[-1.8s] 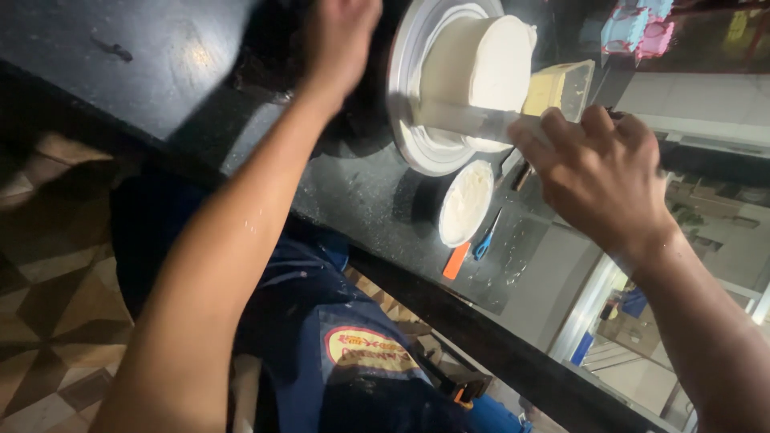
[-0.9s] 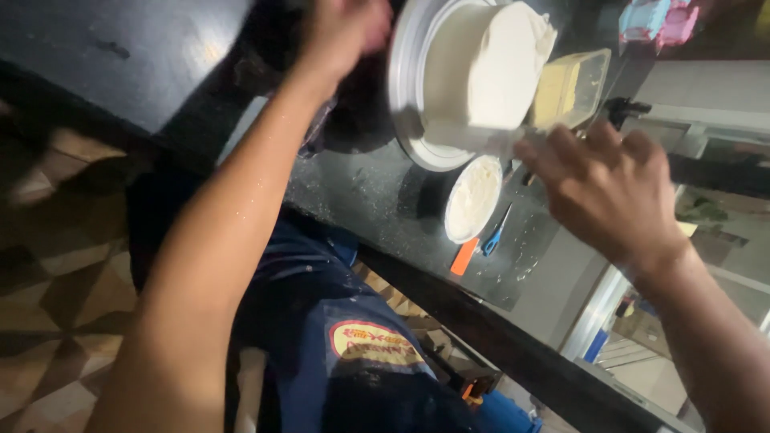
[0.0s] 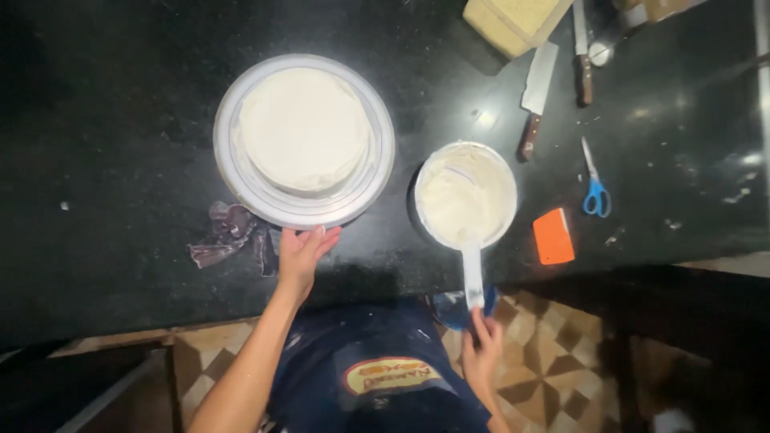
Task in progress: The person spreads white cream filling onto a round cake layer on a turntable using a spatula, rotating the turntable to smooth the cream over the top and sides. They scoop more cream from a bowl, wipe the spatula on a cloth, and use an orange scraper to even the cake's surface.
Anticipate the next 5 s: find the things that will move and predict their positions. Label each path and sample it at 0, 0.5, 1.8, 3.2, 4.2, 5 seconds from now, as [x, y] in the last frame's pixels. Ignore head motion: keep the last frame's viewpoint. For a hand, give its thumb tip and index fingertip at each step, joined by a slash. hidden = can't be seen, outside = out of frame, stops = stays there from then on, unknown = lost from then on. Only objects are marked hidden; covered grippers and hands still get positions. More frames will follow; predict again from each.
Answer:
long metal icing spatula with black handle: [474, 286] [465, 268] [546, 260] [378, 187] [397, 197] [396, 213]
round silver cake turntable: [303, 144] [305, 139] [327, 122] [345, 142] [346, 135] [347, 128]
round white frosted cake: [303, 127] [302, 126] [323, 118] [365, 133] [363, 130] [368, 122]
left hand: [319, 230]/[311, 213] [230, 180]/[242, 174] [284, 214]/[291, 194] [290, 220]/[292, 202] [296, 221]/[298, 205] [294, 205]/[292, 189]
right hand: [466, 333]/[474, 309] [457, 291]/[452, 293] [560, 289]/[561, 265] [386, 231]/[392, 200] [406, 244]/[409, 212] [402, 258]/[404, 224]

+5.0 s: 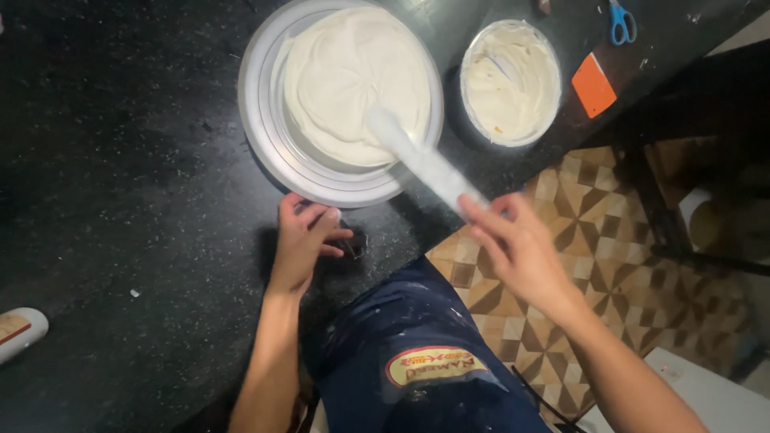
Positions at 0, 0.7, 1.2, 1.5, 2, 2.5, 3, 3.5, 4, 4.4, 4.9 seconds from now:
long metal icing spatula with black handle: [451, 186] [452, 195] [470, 184] [478, 186] [501, 235] [464, 151] [446, 132] [447, 137] [442, 139] [439, 141] [435, 141]
round silver cake turntable: [339, 103] [336, 107] [342, 102] [339, 109] [334, 99] [350, 83] stops
round white frosted cake: [359, 87] [353, 92] [357, 86] [356, 98] [346, 86] [365, 69] stops
left hand: [341, 219]/[324, 200] [338, 225]/[318, 203] [335, 219]/[319, 200] [293, 196]/[299, 193] [229, 89]/[248, 83] [466, 246]/[474, 224] [452, 209]/[456, 175] [449, 207]/[451, 177] [442, 208]/[447, 180] [438, 211]/[442, 184] [436, 211]/[440, 185]
right hand: [477, 228]/[466, 195] [474, 240]/[464, 210] [476, 241]/[466, 209] [484, 239]/[486, 207] [500, 275]/[511, 249] [501, 191]/[494, 165] [490, 181]/[472, 145] [486, 184]/[467, 144] [482, 184]/[464, 146] [481, 184]/[463, 147] [476, 191]/[462, 148]

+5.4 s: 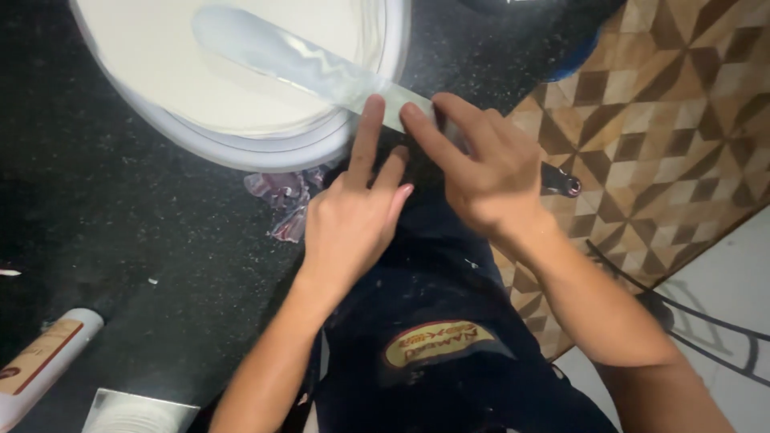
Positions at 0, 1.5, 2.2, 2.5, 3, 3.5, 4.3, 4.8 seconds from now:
long metal icing spatula with black handle: [373, 94] [616, 80] [177, 264] [294, 267] [429, 39] outside [382, 13] [339, 92]
round silver cake turntable: [243, 26] [243, 26] [243, 26] [243, 26] [225, 46] [236, 67] [235, 78] [240, 82]
round white frosted cake: [231, 30] [231, 30] [231, 30] [231, 30] [207, 41] [225, 66] [231, 78] [233, 82]
dark purple wiping cloth: [286, 198] [291, 166] [235, 205] [216, 207] [194, 225] stops
left hand: [408, 189]/[400, 152] [322, 185]/[298, 166] [242, 248]/[229, 254] [184, 249]/[175, 258] [247, 179]/[258, 152] [208, 201]/[240, 173] [207, 202]/[241, 173] [206, 198]/[241, 166]
right hand: [451, 143]/[411, 106] [576, 175]/[593, 136] [232, 290]/[209, 262] [336, 299]/[301, 273] [482, 123]/[457, 64] [463, 59]/[433, 6] [435, 65]/[391, 22] [401, 131]/[356, 102]

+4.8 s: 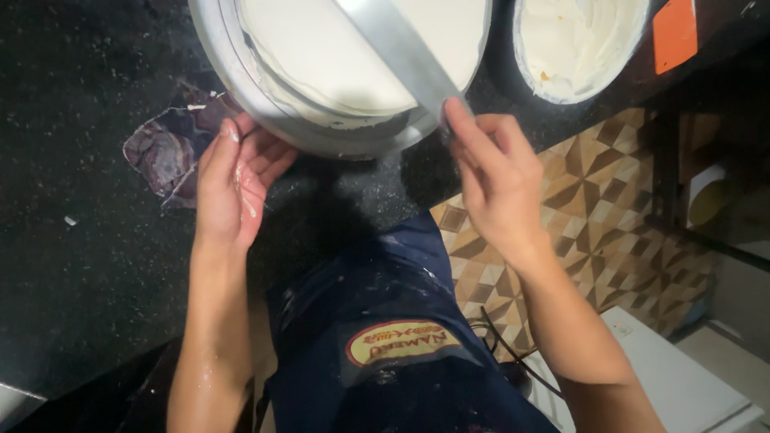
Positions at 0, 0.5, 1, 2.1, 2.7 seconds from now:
long metal icing spatula with black handle: [433, 90] [321, 181] [562, 117] [514, 149] [465, 113]
round silver cake turntable: [337, 36] [340, 17] [351, 4] [324, 27] [324, 27]
round white frosted cake: [359, 30] [361, 14] outside [334, 24] [334, 24]
left hand: [224, 123]/[266, 111] [234, 121]/[263, 110] [300, 127]/[315, 117] [434, 305]/[450, 306] [467, 229]/[474, 235]
right hand: [460, 148]/[452, 104] [413, 228]/[395, 192] [537, 172]/[558, 143] [562, 126]/[507, 104] [487, 112]/[435, 125]

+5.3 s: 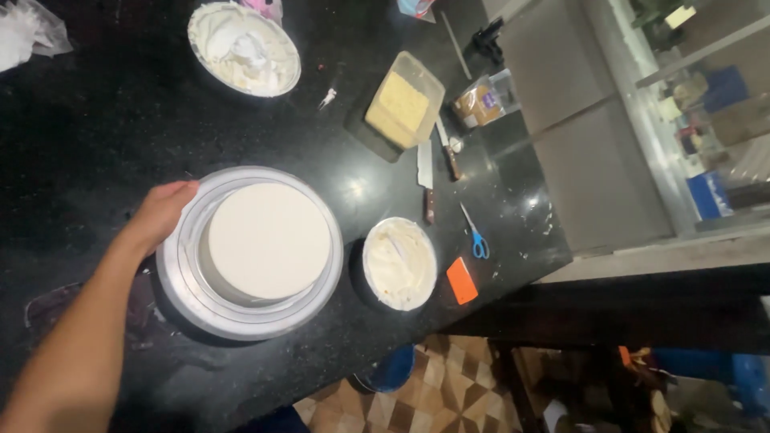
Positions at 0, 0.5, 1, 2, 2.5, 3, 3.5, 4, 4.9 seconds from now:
long metal icing spatula with black handle: hidden hidden hidden [397, 306] [370, 285] [349, 296] [350, 295] [349, 299] [348, 307]
round silver cake turntable: [249, 253] [244, 253] [247, 249] [308, 206] stops
round white frosted cake: [267, 241] [261, 244] [263, 242] [291, 222] stops
left hand: [194, 184]/[205, 189] [205, 176]/[212, 184] [214, 171]/[218, 177] [333, 419]/outside unknown

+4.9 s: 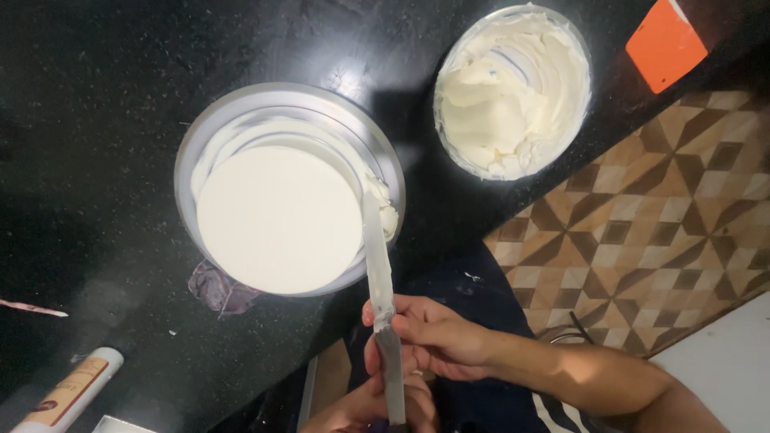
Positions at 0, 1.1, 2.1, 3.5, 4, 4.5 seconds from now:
long metal icing spatula with black handle: [383, 319] [499, 238] [420, 271] [477, 257] [413, 280] [396, 282]
left hand: [382, 431]/outside [426, 284]/[432, 266] [347, 264]/[350, 246] [447, 333]/[455, 340] unknown
right hand: [398, 315]/[368, 320] [503, 235]/[490, 242] [423, 281]/[420, 239] [516, 228]/[483, 207] [438, 261]/[392, 269] [418, 264]/[377, 276]

